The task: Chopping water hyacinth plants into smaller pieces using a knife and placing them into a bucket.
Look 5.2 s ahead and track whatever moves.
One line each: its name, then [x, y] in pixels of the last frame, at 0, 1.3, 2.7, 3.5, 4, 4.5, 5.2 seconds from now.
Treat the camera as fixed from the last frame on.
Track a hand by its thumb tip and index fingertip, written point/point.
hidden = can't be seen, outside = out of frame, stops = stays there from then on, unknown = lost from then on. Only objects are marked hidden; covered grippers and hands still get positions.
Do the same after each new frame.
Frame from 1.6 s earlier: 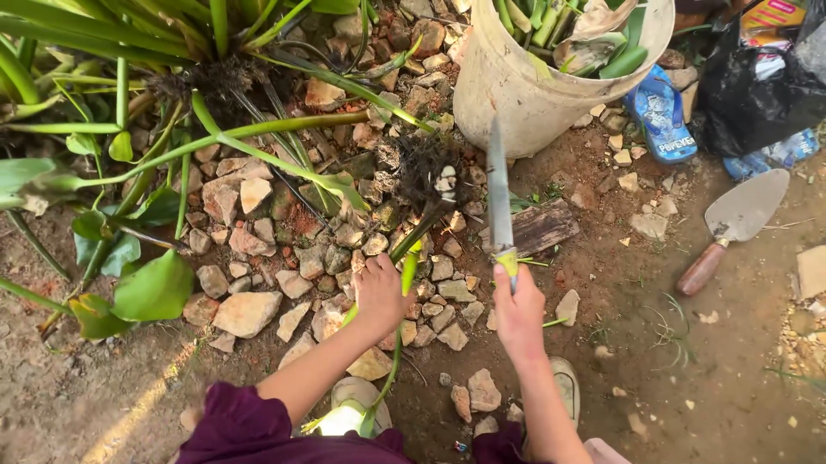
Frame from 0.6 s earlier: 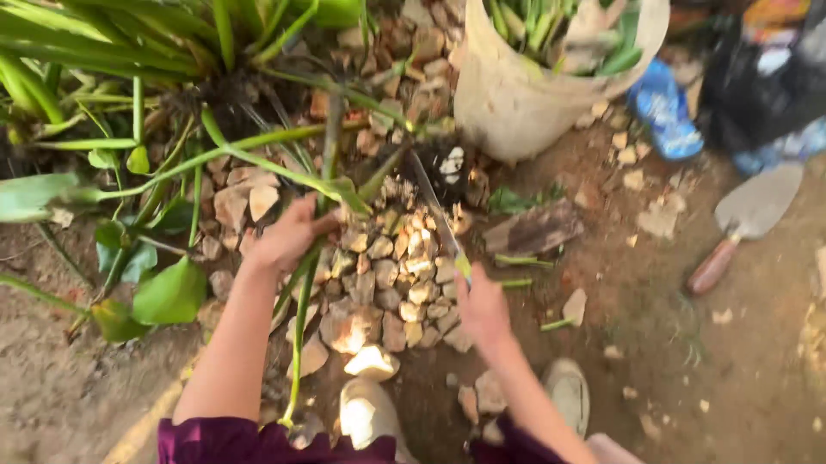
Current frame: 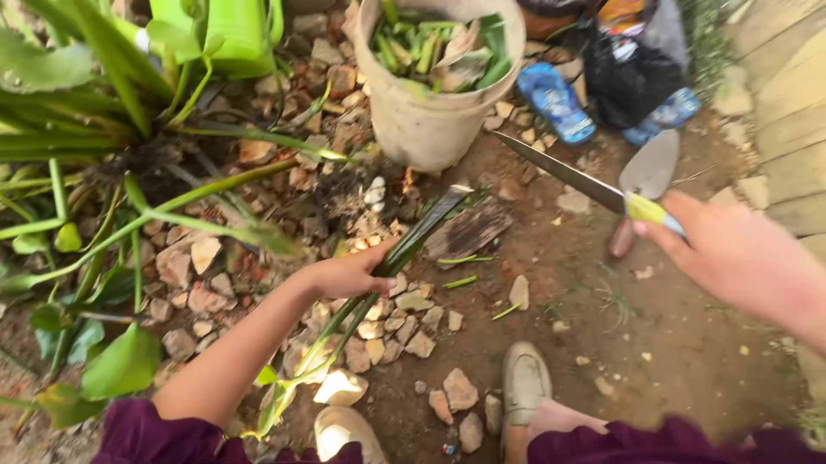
knife with yellow-green handle: [596, 192] [524, 262] [550, 251] [516, 263] [518, 259] [507, 247] [524, 243]
bunch of water hyacinth stalks: [374, 281] [436, 276] [438, 273] [440, 275] [437, 278] [460, 298] [479, 254]
left hand: [398, 285]/[402, 234] [489, 256]/[481, 242] [472, 253]/[471, 228] [472, 255]/[474, 239] [468, 254]/[464, 243] [488, 274]/[485, 266] [479, 261]/[475, 242]
right hand: [639, 229]/[669, 230] [539, 303]/[550, 306] [561, 287]/[568, 294] [537, 303]/[548, 307] [536, 291]/[547, 292] [522, 271]/[533, 274] [539, 281]/[552, 286]

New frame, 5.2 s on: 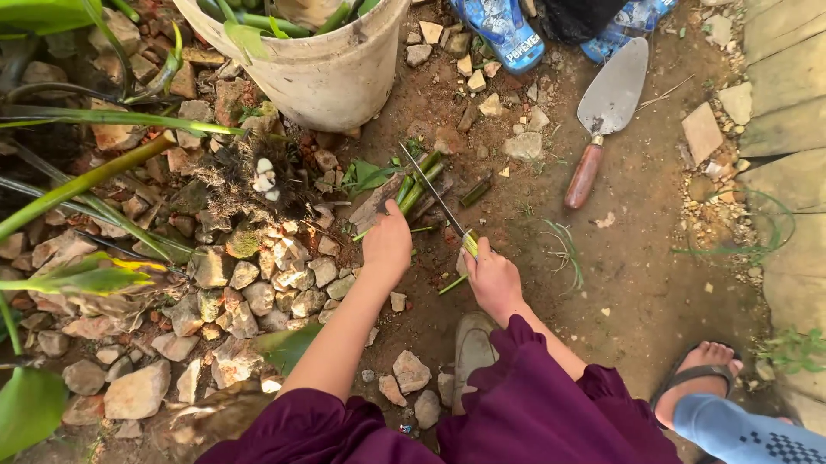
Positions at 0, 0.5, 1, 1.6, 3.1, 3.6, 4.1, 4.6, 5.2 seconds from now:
knife with yellow-green handle: [443, 206] [416, 197] [491, 179] [452, 212] [410, 202] [433, 212] [415, 229] [392, 206] [503, 179]
bunch of water hyacinth stalks: [394, 226] [397, 271] [364, 227] [350, 239] [395, 273] [366, 256] [367, 257] [367, 258] [388, 198]
left hand: [395, 235]/[387, 212] [414, 242]/[407, 236] [413, 204]/[398, 165] [401, 217]/[399, 192] [418, 248]/[407, 239] [396, 234]/[376, 204] [385, 228]/[382, 210] [388, 242]/[385, 217] [330, 150]/[341, 148]
right hand: [464, 251]/[480, 252] [447, 238]/[462, 237] [500, 222]/[511, 232] [446, 259]/[462, 257] [441, 247]/[456, 244] [457, 260]/[471, 263] [447, 267]/[460, 268] [427, 243]/[439, 242] [510, 222]/[511, 230]

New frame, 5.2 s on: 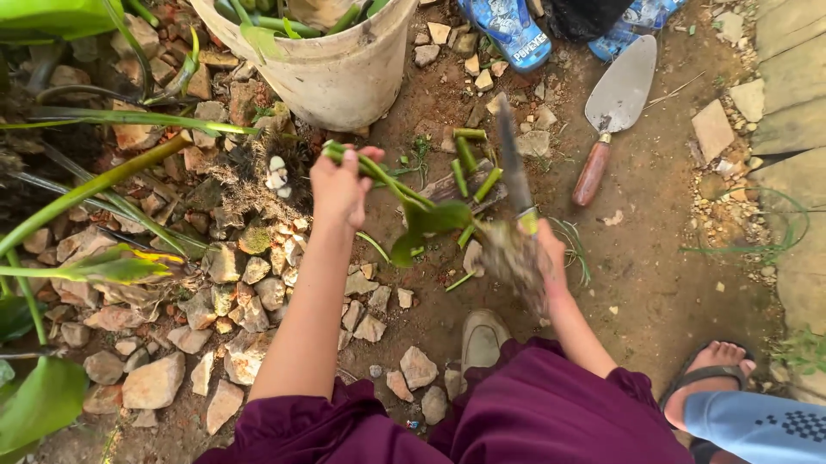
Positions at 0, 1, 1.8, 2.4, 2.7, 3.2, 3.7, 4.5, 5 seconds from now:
knife with yellow-green handle: [516, 183] [514, 187] [513, 173] [447, 211] [445, 205] [470, 200] [444, 245] [456, 218] [448, 224]
bunch of water hyacinth stalks: [407, 196] [370, 215] [368, 236] [396, 234] [423, 259] [396, 215] [402, 214] [404, 209] [423, 212]
left hand: [355, 150]/[364, 148] [295, 213]/[298, 210] [304, 244]/[311, 239] [336, 245]/[338, 239] [397, 241]/[399, 241] [336, 212]/[336, 213] [350, 236]/[360, 231] [364, 246]/[368, 218] [396, 246]/[392, 236]
right hand: [523, 224]/[524, 233] [510, 231]/[514, 227] [506, 218]/[507, 223] [463, 254]/[478, 257] [468, 255]/[479, 253] [479, 246]/[486, 253] [451, 277]/[458, 271] [468, 263]/[478, 266] [471, 271]/[485, 271]

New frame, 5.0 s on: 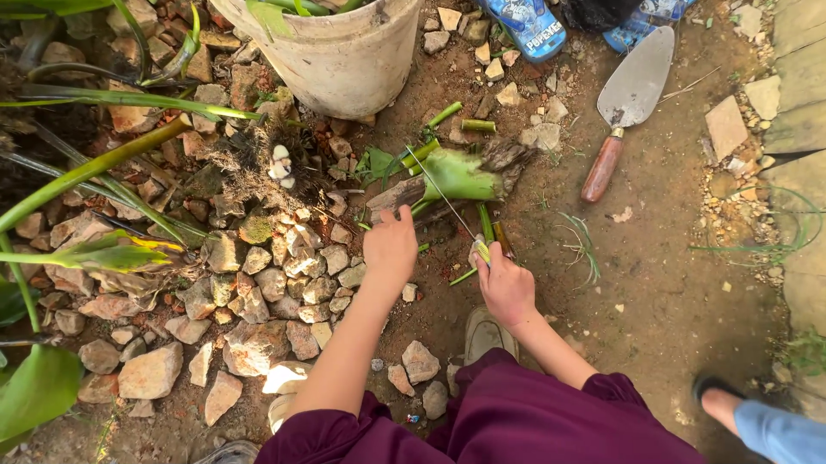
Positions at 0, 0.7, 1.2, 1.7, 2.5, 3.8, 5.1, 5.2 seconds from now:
knife with yellow-green handle: [452, 210] [440, 203] [438, 201] [442, 211] [424, 211] [521, 174] stops
bunch of water hyacinth stalks: [426, 197] [434, 203] [442, 204] [444, 186] [428, 194] [444, 145] outside outside
left hand: [398, 231]/[395, 221] [437, 244]/[429, 238] [450, 245]/[439, 242] [440, 238]/[425, 201] [405, 221]/[403, 221] [440, 171]/[424, 123] outside [339, 35]/outside
right hand: [475, 257]/[489, 258] [465, 251]/[479, 249] [471, 253]/[478, 246] [468, 250]/[470, 232] [453, 254]/[469, 252] [472, 223]/[501, 212] [473, 61]/outside [484, 147]/[453, 81]

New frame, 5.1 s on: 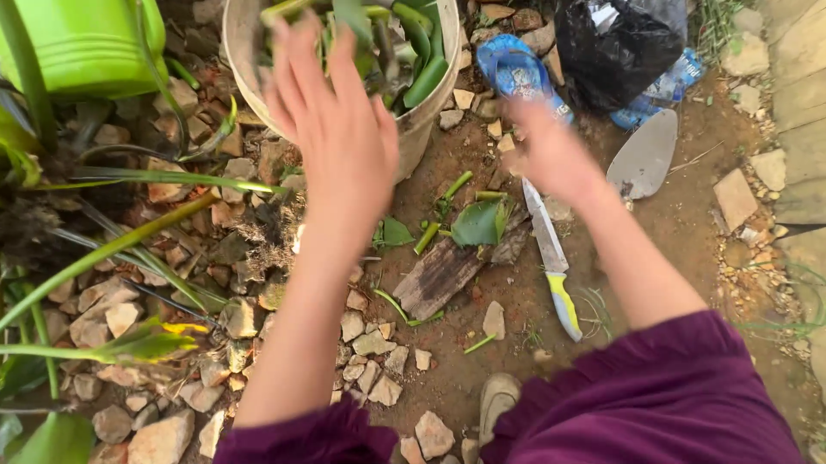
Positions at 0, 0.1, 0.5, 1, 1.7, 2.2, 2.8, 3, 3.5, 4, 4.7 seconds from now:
bunch of water hyacinth stalks: [348, 39] [368, 90] [368, 90] [368, 90] [368, 90] [368, 90] [368, 90] hidden hidden hidden hidden
handful of chopped stems with a leaf: [480, 222] [480, 222] [500, 217] [460, 205] [493, 246] [506, 298] outside [359, 24] [355, 62] hidden hidden
handful of thin green stem pieces: [429, 237] [429, 237] [429, 237] [429, 237] [434, 232] [436, 235] [302, 7] [284, 13] [289, 48] stops
left hand: [377, 107]/[337, 37] [391, 151]/[380, 111] [374, 310]/[392, 287] [363, 309]/[391, 283] [435, 247]/[421, 233] [421, 253]/[424, 235] [301, 49]/[275, 4] [331, 75]/[260, 13] [278, 84]/[214, 23] [403, 266]/[400, 257] [390, 344]/[392, 340]
right hand: [505, 157]/[509, 103] [512, 229]/[484, 169] [530, 218]/[510, 216] [494, 212]/[467, 192] [523, 256]/[511, 243] [527, 292]/[511, 280] [406, 21]/outside [361, 79]/outside [379, 136]/[351, 88] [459, 132]/[463, 99] [492, 358]/[488, 351]

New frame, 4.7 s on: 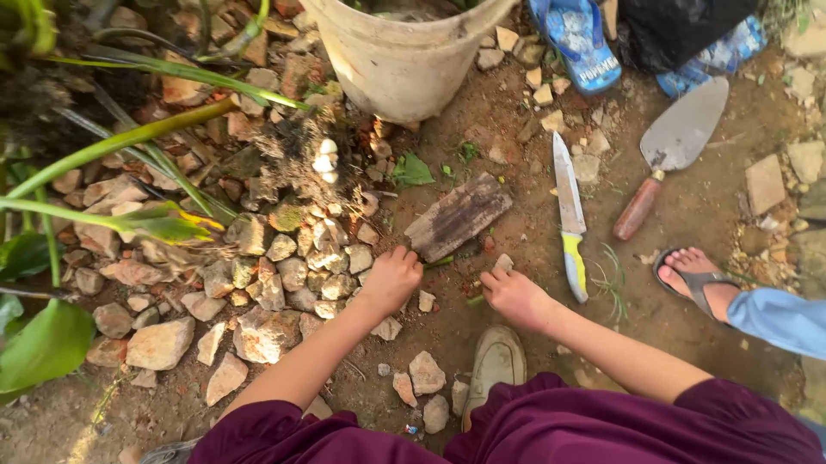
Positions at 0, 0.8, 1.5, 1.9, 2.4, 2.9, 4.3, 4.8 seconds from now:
knife with yellow-green handle: [569, 217] [569, 217] [613, 177] [490, 182] [160, 195] [191, 240] [162, 265] [208, 309]
left hand: [403, 280]/[406, 276] [414, 160]/[404, 154] [116, 268]/[97, 264] outside outside outside outside outside
right hand: [504, 305]/[500, 298] [550, 175]/[575, 145] [641, 202]/[648, 200] unknown

